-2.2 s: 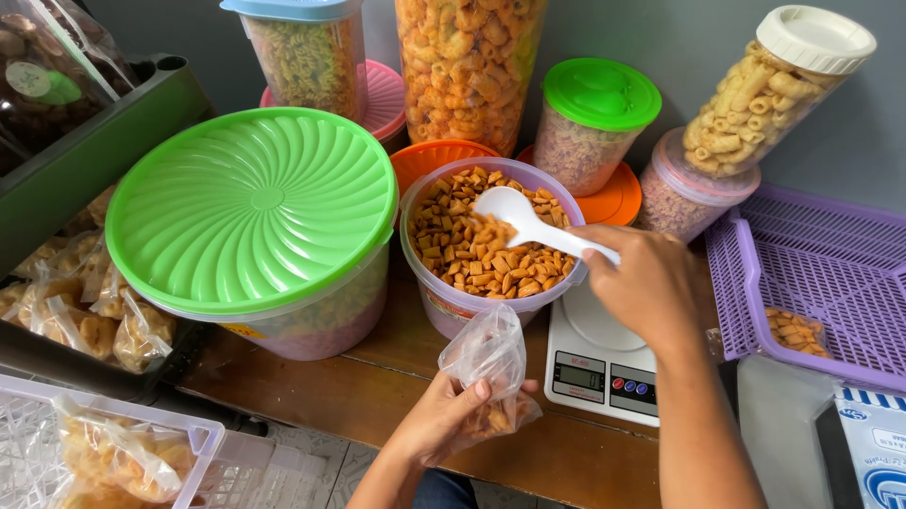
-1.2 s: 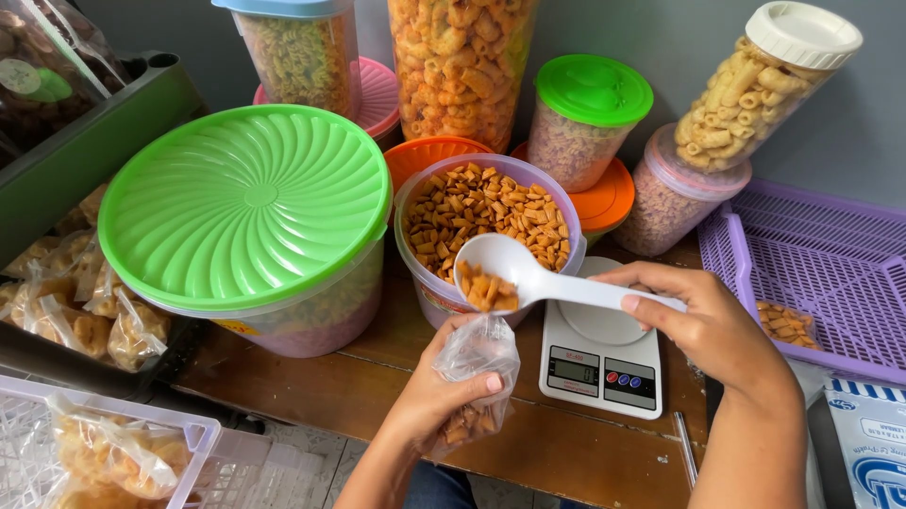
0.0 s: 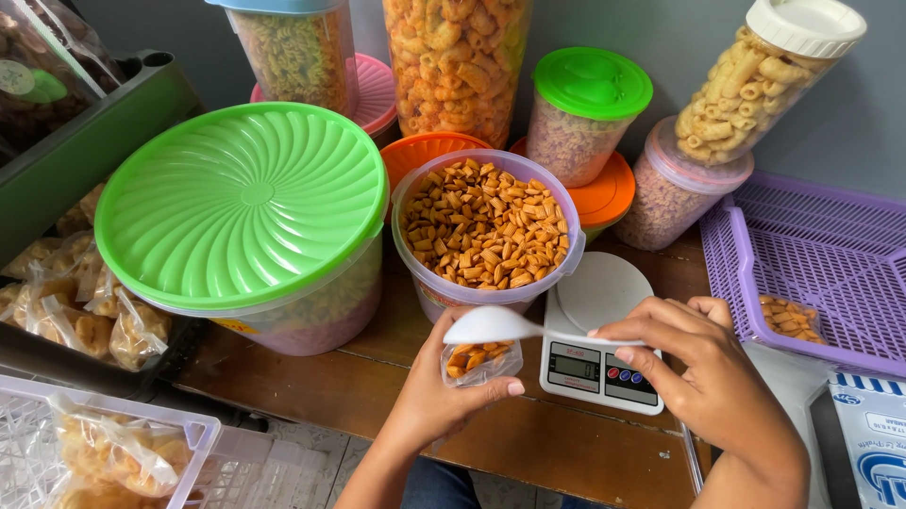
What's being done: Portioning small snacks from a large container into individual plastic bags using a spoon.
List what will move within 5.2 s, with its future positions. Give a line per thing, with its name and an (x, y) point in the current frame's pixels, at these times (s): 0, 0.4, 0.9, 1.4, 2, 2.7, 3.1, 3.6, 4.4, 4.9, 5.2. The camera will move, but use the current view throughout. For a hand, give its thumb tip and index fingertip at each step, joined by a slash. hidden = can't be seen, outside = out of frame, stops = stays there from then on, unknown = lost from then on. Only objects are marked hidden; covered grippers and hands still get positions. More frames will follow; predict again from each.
white plastic spoon: (538, 331) (511, 289) (526, 286) (519, 298) (563, 283) (479, 338) (464, 382) (448, 348) (472, 316) (588, 272) (549, 252)
small clear plastic snack bag: (478, 368) (494, 367) (497, 378) (513, 388) (515, 390) (491, 391) (495, 367) (501, 363) (476, 363) (462, 355) (459, 355)
left hand: (521, 384)/(489, 326) (539, 392)/(498, 324) (534, 405)/(485, 353) (492, 388)/(521, 360) (499, 363)/(514, 370) (480, 356)/(461, 374) (511, 416)/(481, 326) (517, 380)/(507, 340) (504, 359)/(475, 343) (486, 363)/(463, 320) (481, 362)/(462, 323)
right hand: (622, 348)/(596, 349) (535, 343)/(536, 363) (524, 357)/(525, 361) (538, 357)/(547, 356) (539, 351)/(527, 331) (529, 369)/(509, 371) (526, 397)/(482, 344) (542, 374)/(480, 340) (504, 346)/(506, 313) (680, 271)/(630, 276) (622, 263)/(575, 256)

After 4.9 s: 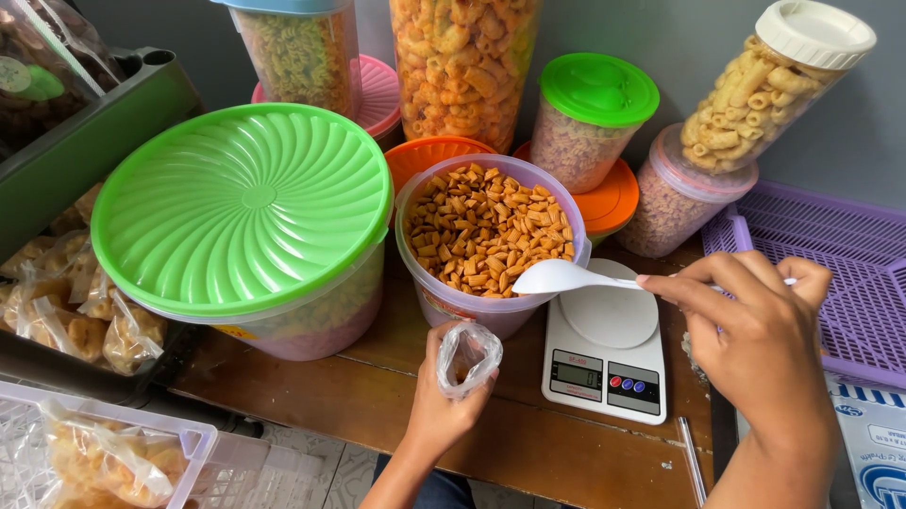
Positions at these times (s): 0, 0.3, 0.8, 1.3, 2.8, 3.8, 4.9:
white plastic spoon: (597, 280) (557, 259) (565, 211) (548, 232) (535, 313) (468, 313) (552, 211)
small clear plastic snack bag: (467, 362) (464, 362) (465, 362) (459, 359) (475, 386) (479, 366) (447, 365)
left hand: (491, 371)/(469, 326) (487, 369)/(467, 330) (489, 369)/(468, 333) (487, 362)/(461, 335) (509, 371)/(497, 327) (510, 379)/(486, 336) (446, 368)/(427, 331)
right hand: (691, 281)/(641, 286) (631, 271)/(584, 264) (608, 239)/(590, 212) (591, 254)/(581, 235) (591, 331)/(579, 317) (499, 345)/(504, 333) (610, 240)/(584, 220)

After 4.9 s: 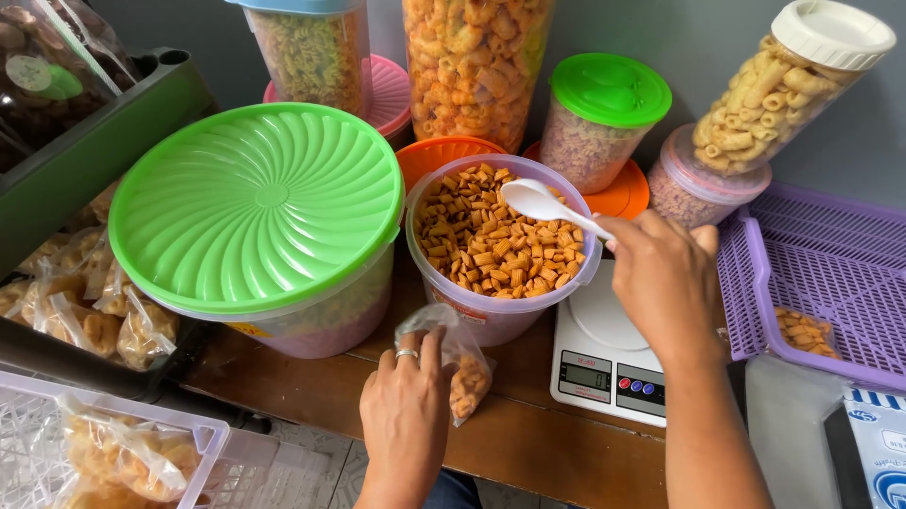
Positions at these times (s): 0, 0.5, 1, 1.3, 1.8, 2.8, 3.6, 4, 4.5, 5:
white plastic spoon: (563, 212) (555, 234) (554, 249) (564, 244) (549, 310) (522, 331) (462, 342) (513, 293) (574, 251) (566, 264)
small clear plastic snack bag: (456, 365) (463, 359) (477, 349) (483, 349) (481, 354) (475, 360) (472, 369) (473, 363) (465, 376) (459, 377)
left hand: (455, 368)/(436, 331) (448, 367)/(456, 341) (470, 360)/(487, 347) (474, 359)/(489, 355) (480, 371)/(494, 360) (467, 357)/(476, 353) (451, 357)/(444, 343) (436, 331)/(462, 320) (446, 341)/(449, 340) (415, 371)/(441, 372)
right hand: (622, 242)/(595, 221) (616, 261)/(590, 238) (605, 268)/(582, 247) (617, 270)/(598, 253) (609, 338)/(583, 314) (597, 373)/(575, 359) (500, 364)/(499, 355) (536, 317)/(538, 312) (622, 291)/(616, 251) (635, 277)/(607, 272)

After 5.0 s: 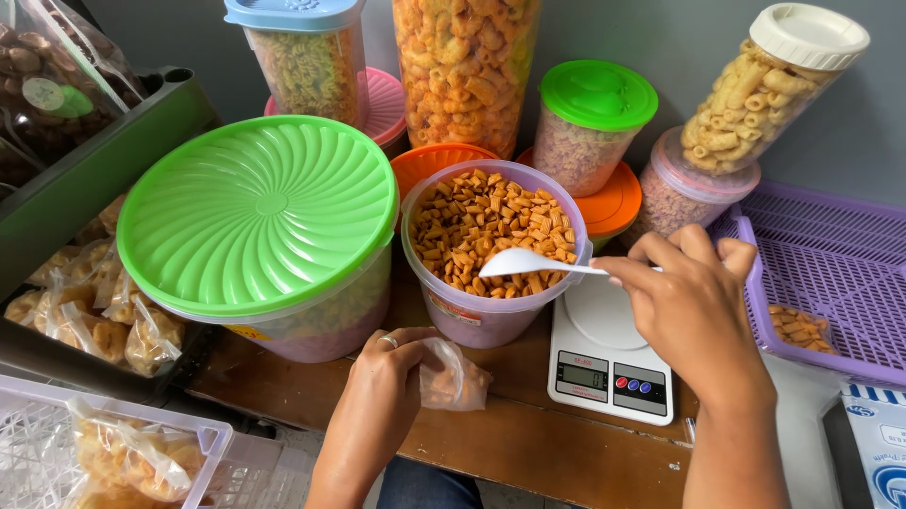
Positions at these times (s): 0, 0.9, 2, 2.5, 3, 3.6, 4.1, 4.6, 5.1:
white plastic spoon: (555, 264) (552, 239) (580, 244) (582, 255) (585, 245) (602, 301) (592, 343) (611, 331) (574, 275)
small clear plastic snack bag: (453, 376) (454, 369) (463, 361) (493, 368) (495, 363) (492, 358) (494, 364) (492, 359) (490, 357)
left hand: (410, 371)/(435, 372) (410, 363)/(457, 359) (428, 350)/(462, 332) (461, 364)/(504, 338) (467, 351)/(494, 336) (479, 369)/(471, 342) (476, 361)/(483, 360) stops
right hand: (622, 275)/(594, 271) (647, 262)/(574, 230) (605, 250)/(612, 247) (637, 257)/(624, 260) (659, 239)/(650, 238) (699, 305)/(686, 303) (671, 362)/(667, 340) (692, 378)/(705, 356) (591, 301)/(594, 291)

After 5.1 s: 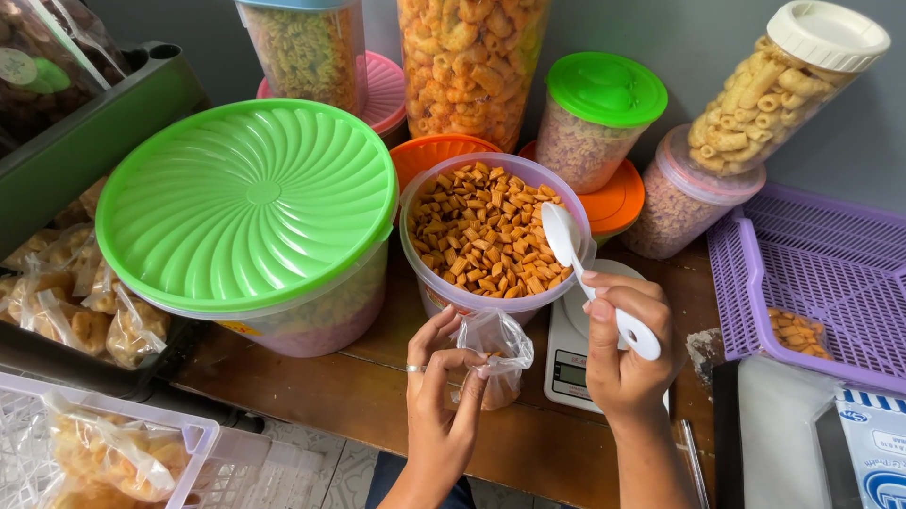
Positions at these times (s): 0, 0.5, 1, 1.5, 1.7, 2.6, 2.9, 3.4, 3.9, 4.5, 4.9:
white plastic spoon: (586, 277) (591, 276) (594, 256) (601, 251) (598, 284) (543, 275) (611, 244) (589, 271) (591, 253) (569, 246) (574, 246)
right hand: (604, 306)/(606, 295) (636, 287)/(637, 279) (669, 254)/(667, 248) (689, 250)/(684, 247) (701, 285)/(696, 268) (597, 313)/(606, 300) (659, 271)/(674, 266) (638, 284)/(654, 286) (657, 259)/(669, 261) (631, 248)/(648, 249) (645, 244)/(661, 244)

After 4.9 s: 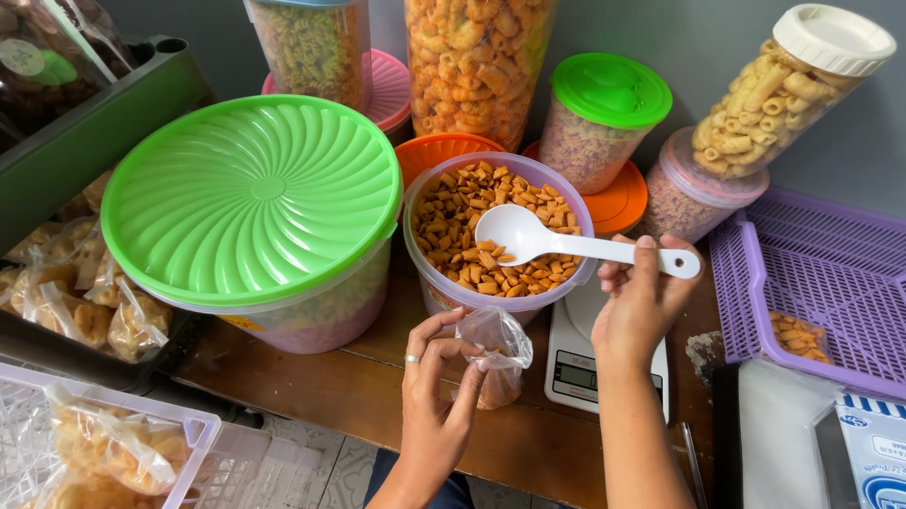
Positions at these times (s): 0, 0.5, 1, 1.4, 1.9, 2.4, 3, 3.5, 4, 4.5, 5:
white plastic spoon: (578, 246) (612, 316) (617, 325) (559, 279) (563, 232) (572, 260) (578, 234) (607, 236) (606, 313) (601, 351) (570, 240)
right hand: (649, 245)/(664, 245) (717, 326)/(747, 307) (688, 361)/(748, 340) (590, 306)/(611, 293) (588, 252)/(600, 248) (614, 273)/(636, 271) (647, 234)/(661, 239) (690, 244)/(706, 247) (706, 317)/(737, 307) (693, 408)/(748, 424) (587, 275)/(599, 277)

